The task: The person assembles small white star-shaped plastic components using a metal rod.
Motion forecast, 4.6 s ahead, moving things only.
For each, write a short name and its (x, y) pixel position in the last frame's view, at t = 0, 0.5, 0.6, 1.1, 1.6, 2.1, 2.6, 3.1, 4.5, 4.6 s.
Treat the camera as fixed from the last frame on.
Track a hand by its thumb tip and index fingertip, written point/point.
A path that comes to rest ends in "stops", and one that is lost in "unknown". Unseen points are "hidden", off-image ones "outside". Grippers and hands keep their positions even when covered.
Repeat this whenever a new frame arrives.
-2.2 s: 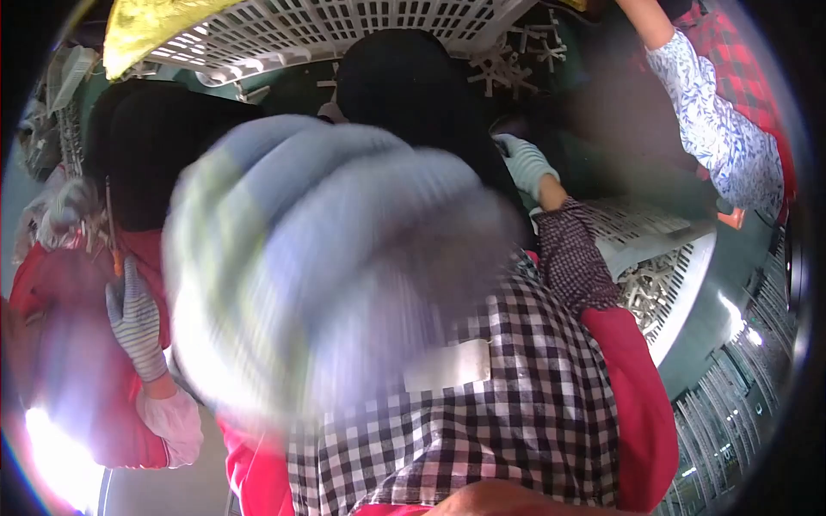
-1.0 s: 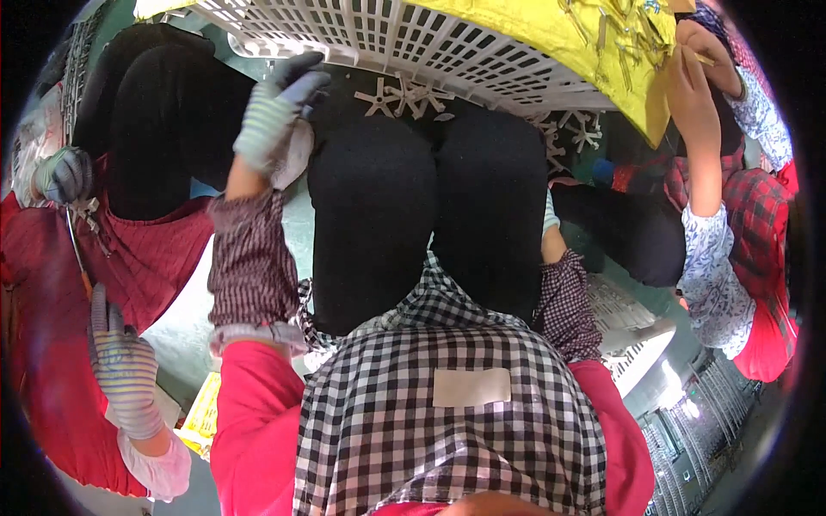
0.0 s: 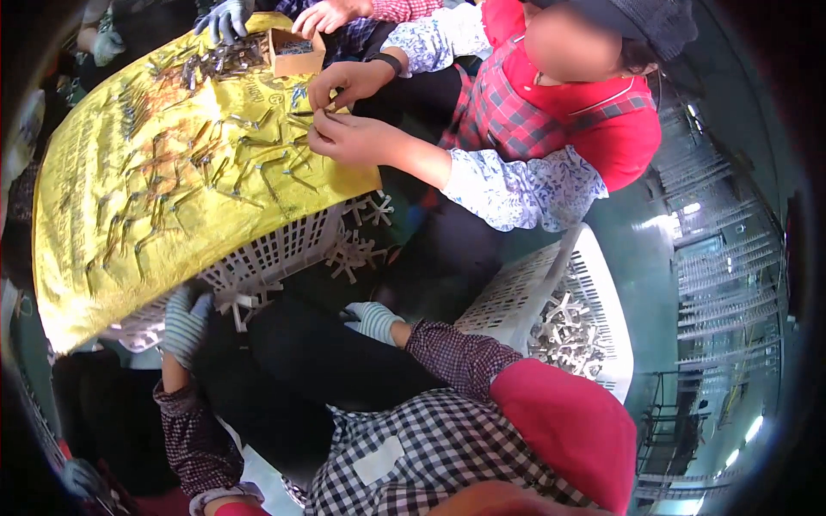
white five-armed plastic star: hidden (377, 384) (385, 395) (407, 408) (279, 371) (252, 376) (260, 387) (269, 380) (313, 377) (315, 380)
long metal rod screwdriver: hidden (408, 290) (419, 305) (407, 296) (272, 182) (197, 178) (217, 127) (234, 164) (308, 270) (316, 259)
left hand: (207, 295)/(207, 291) (342, 411)/(337, 387) (362, 420)/(350, 391) (404, 424)/(389, 369) (258, 369)/(288, 321) (246, 374)/(258, 328) (246, 389)/(271, 335) (259, 383)/(283, 329) (326, 378)/(297, 344) (329, 380)/(301, 345)
right hand: (345, 324)/(345, 313) (396, 343)/(362, 328) (397, 367)/(374, 352) (394, 369)/(389, 359) (282, 217)/(272, 203) (207, 189)/(198, 179) (223, 152)/(217, 141) (252, 166)/(240, 158) (334, 327)/(330, 319) (336, 322)/(334, 312)

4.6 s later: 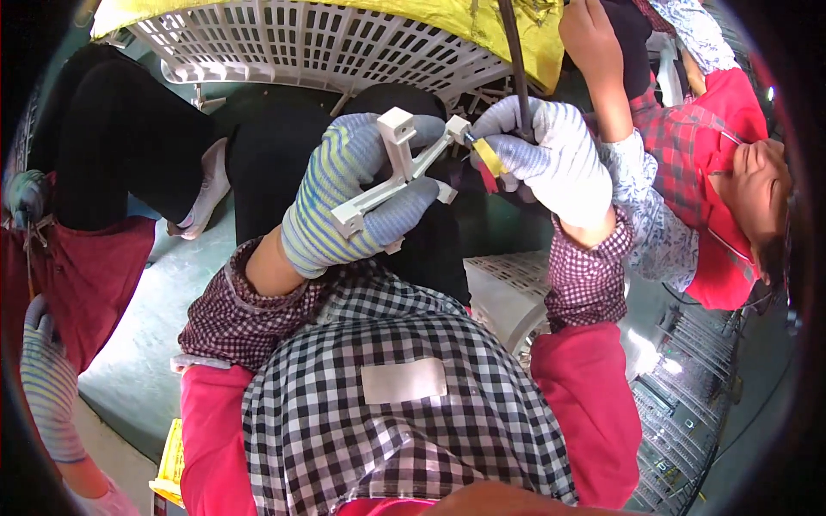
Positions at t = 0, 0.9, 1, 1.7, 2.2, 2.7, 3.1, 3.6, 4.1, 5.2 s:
white five-armed plastic star: (405, 179) (402, 297) (393, 293) (404, 302) (389, 287) (383, 263) (352, 257) (347, 275) (347, 286) (352, 282)
long metal rod screwdriver: (519, 75) (507, 191) (502, 188) (473, 194) (439, 194) (418, 159) (506, 176) (545, 182) (488, 258) (486, 267)
forked brass contact with screw: (484, 152) (448, 262) (439, 265) (451, 266) (415, 245) (417, 207) (395, 214) (365, 224) (365, 236) (374, 237)
left hand: (420, 190)/(427, 132) (376, 301)/(406, 231) (394, 241)/(405, 187) (424, 276)/(447, 243) (405, 251)/(417, 227) (393, 224)/(403, 208) (357, 231)/(361, 205) (348, 227)/(357, 208) (346, 243)/(355, 221) (356, 240)/(364, 222)
right hand: (484, 140)/(479, 133) (451, 255)/(450, 245) (443, 260)/(441, 247) (445, 261)/(444, 254) (423, 247)/(425, 233) (411, 214)/(415, 180) (474, 226)/(473, 164) (535, 251)/(534, 205) (559, 293)/(553, 258) (552, 308)/(543, 269)

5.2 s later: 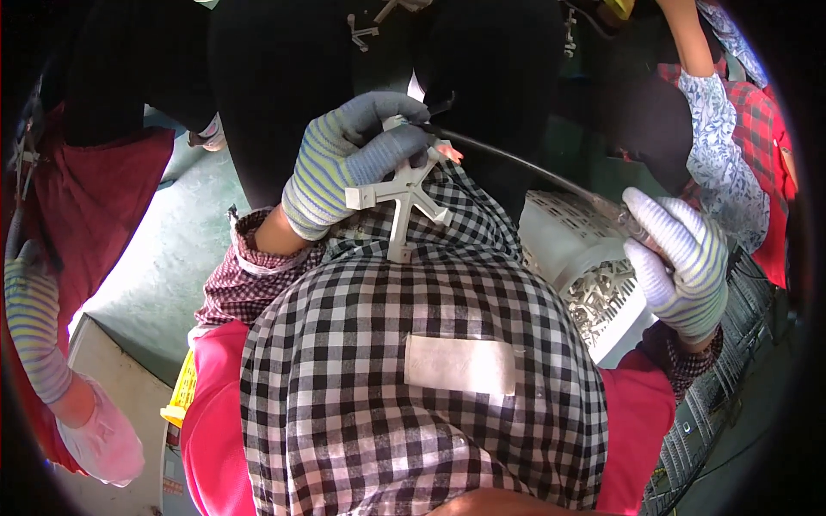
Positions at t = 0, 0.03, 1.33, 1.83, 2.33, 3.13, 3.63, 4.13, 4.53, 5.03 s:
white five-armed plastic star: (405, 188) (407, 189) (283, 207) (404, 398) (328, 218) (408, 184) (411, 189) (406, 188) stops
long metal rod screwdriver: (568, 184) (569, 185) hidden (412, 140) (431, 80) (486, 108) (481, 115) (499, 114) (529, 82) (462, 70)
forked brass contact with screw: (435, 134) (437, 134) hidden hidden (412, 99) (460, 147) (452, 151) (439, 147) (443, 132) (441, 137)
left hand: (413, 134)/(422, 118) (413, 135)/(423, 119) (170, 196)/(208, 100) (105, 265)/(81, 205) (277, 175)/(257, 158) (433, 153)/(445, 123) (436, 161)/(447, 143) (428, 149)/(439, 142) (427, 136)/(436, 127) (420, 142)/(434, 126)
right hand: (638, 246)/(634, 195) (637, 244)/(634, 195) (415, 110)/(411, 98) (426, 151)/(431, 137) (415, 110)/(423, 108) (464, 168)/(455, 138) (459, 169)/(448, 144) (454, 156)/(446, 126) (479, 119)/(468, 93) (436, 140)/(433, 119)

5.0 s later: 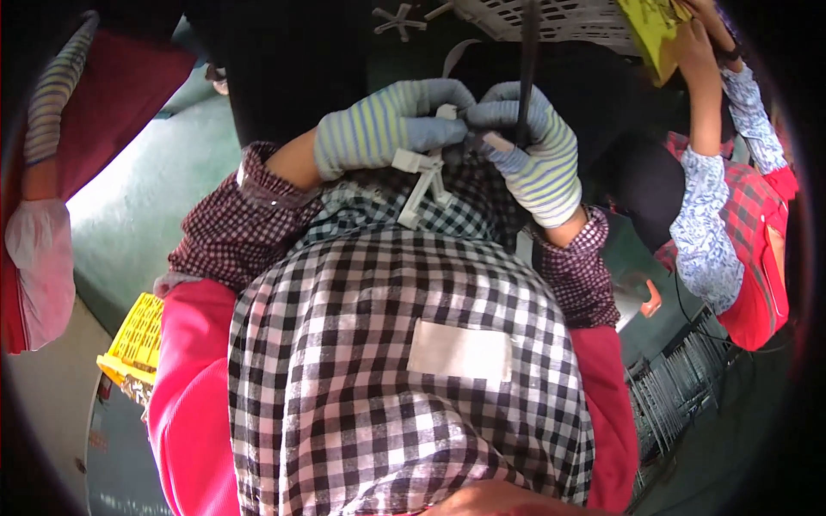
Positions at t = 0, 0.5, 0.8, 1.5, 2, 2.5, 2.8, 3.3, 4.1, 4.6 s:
white five-armed plastic star: (434, 166) (447, 175) (440, 178) (434, 189) (429, 192) (433, 187) (434, 189) (426, 163) stops
long metal rod screwdriver: (527, 84) (557, 77) (548, 77) (543, 89) (524, 90) (517, 96) (552, 103) (587, 191) (577, 181) (584, 182)
forked brass contact with screw: (484, 135) (486, 145) (484, 148) (482, 158) (478, 147) (478, 147) (475, 140) (461, 112) (467, 119) (467, 126)
left hand: (468, 133)/(480, 123) (466, 140)/(473, 116) (465, 137)/(478, 124) (462, 132)/(474, 130) (462, 141)/(479, 141) (466, 137)/(484, 139) (463, 139)/(480, 138) (446, 118)/(460, 117) (452, 119)/(464, 115) (452, 121)/(464, 119)
right hand: (479, 137)/(482, 116) (491, 135)/(485, 120) (488, 135)/(483, 121) (480, 151)/(479, 131) (476, 145)/(473, 122) (476, 143)/(477, 104) (536, 139)/(520, 94) (601, 260)/(617, 214) (632, 238)/(629, 200) (641, 238)/(639, 194)

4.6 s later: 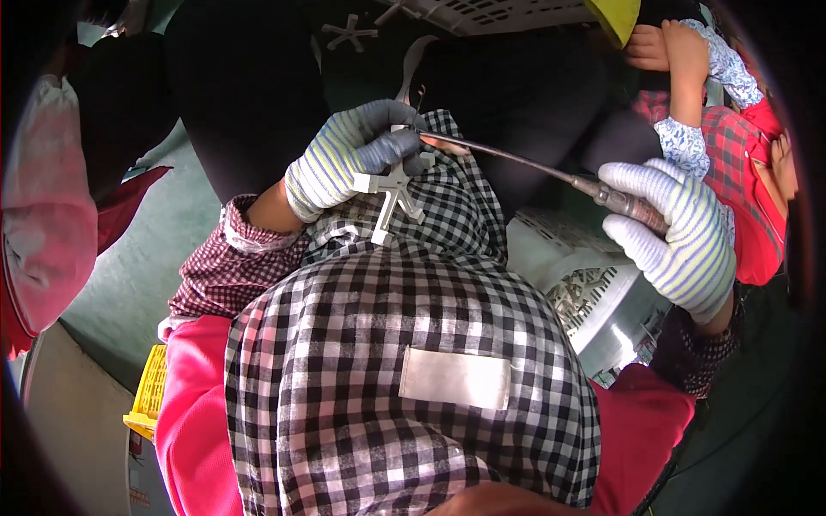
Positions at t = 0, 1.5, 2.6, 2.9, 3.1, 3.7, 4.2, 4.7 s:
white five-armed plastic star: (395, 184) (396, 194) (396, 194) (399, 202) (396, 204) (389, 195) (391, 207) (398, 168)
long metal rod screwdriver: (558, 174) (538, 171) (536, 172) (541, 175) (544, 164) (541, 144) (532, 155) (543, 120)
forked brass contact with screw: (429, 135) (416, 145) (412, 141) (422, 148) (417, 152) (408, 140) (413, 151) (407, 109)
left hand: (411, 134)/(425, 128) (413, 155)/(430, 136) (414, 158)/(426, 139) (422, 170)/(434, 157) (419, 174)/(429, 161) (409, 165)/(423, 144) (409, 180)/(422, 168) (415, 130)/(422, 114)
right hand: (627, 224)/(619, 178) (618, 212)/(607, 179) (622, 213)/(606, 178) (615, 208)/(600, 174) (608, 186)/(597, 170) (588, 146)/(566, 108) (581, 167)/(568, 137) (587, 138)/(574, 105)

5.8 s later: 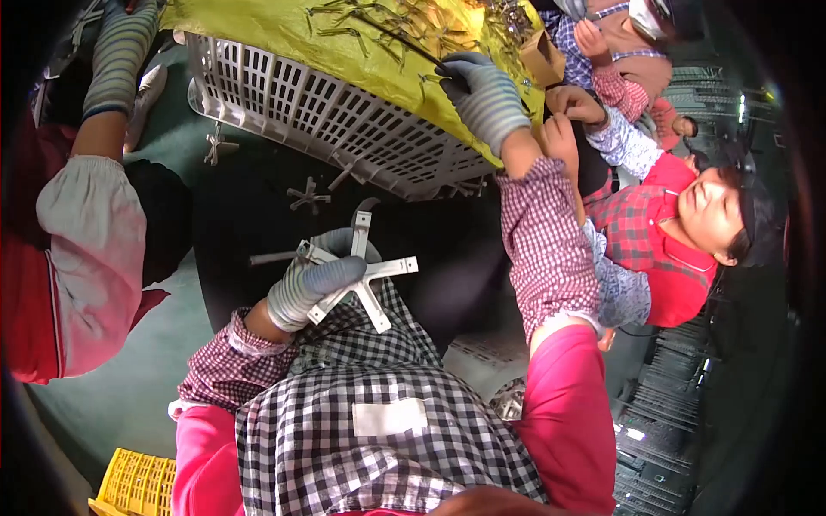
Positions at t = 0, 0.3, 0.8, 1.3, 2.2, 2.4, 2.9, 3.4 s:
white five-armed plastic star: (355, 273) (374, 275) (363, 263) (367, 270) (362, 277) (359, 281) (355, 312) (357, 319)
long metal rod screwdriver: (423, 54) (422, 68) (451, 69) (445, 163) (417, 183) (424, 188) (409, 224) (413, 252)
forked brass contact with screw: (297, 255) (312, 256) (305, 253) (325, 249) (329, 255) (324, 256) (334, 304) (334, 335)
forked brass contact with screw: hidden hidden hidden (406, 229) (397, 249) (400, 249) (388, 283) (391, 292)
left hand: (362, 264)/(376, 259) (378, 267)/(394, 258) (373, 257)/(381, 224) (377, 265)/(381, 223) (375, 271)/(384, 233) (373, 280)/(377, 233) (343, 329)/(376, 259) (373, 293)/(373, 277)
right hand: (448, 79)/(442, 63) (446, 82)/(445, 73) (452, 95)/(449, 80) (406, 221)/(394, 211) (393, 238)/(384, 231) (394, 240)/(386, 233) (382, 279)/(377, 267) (390, 290)/(379, 268)

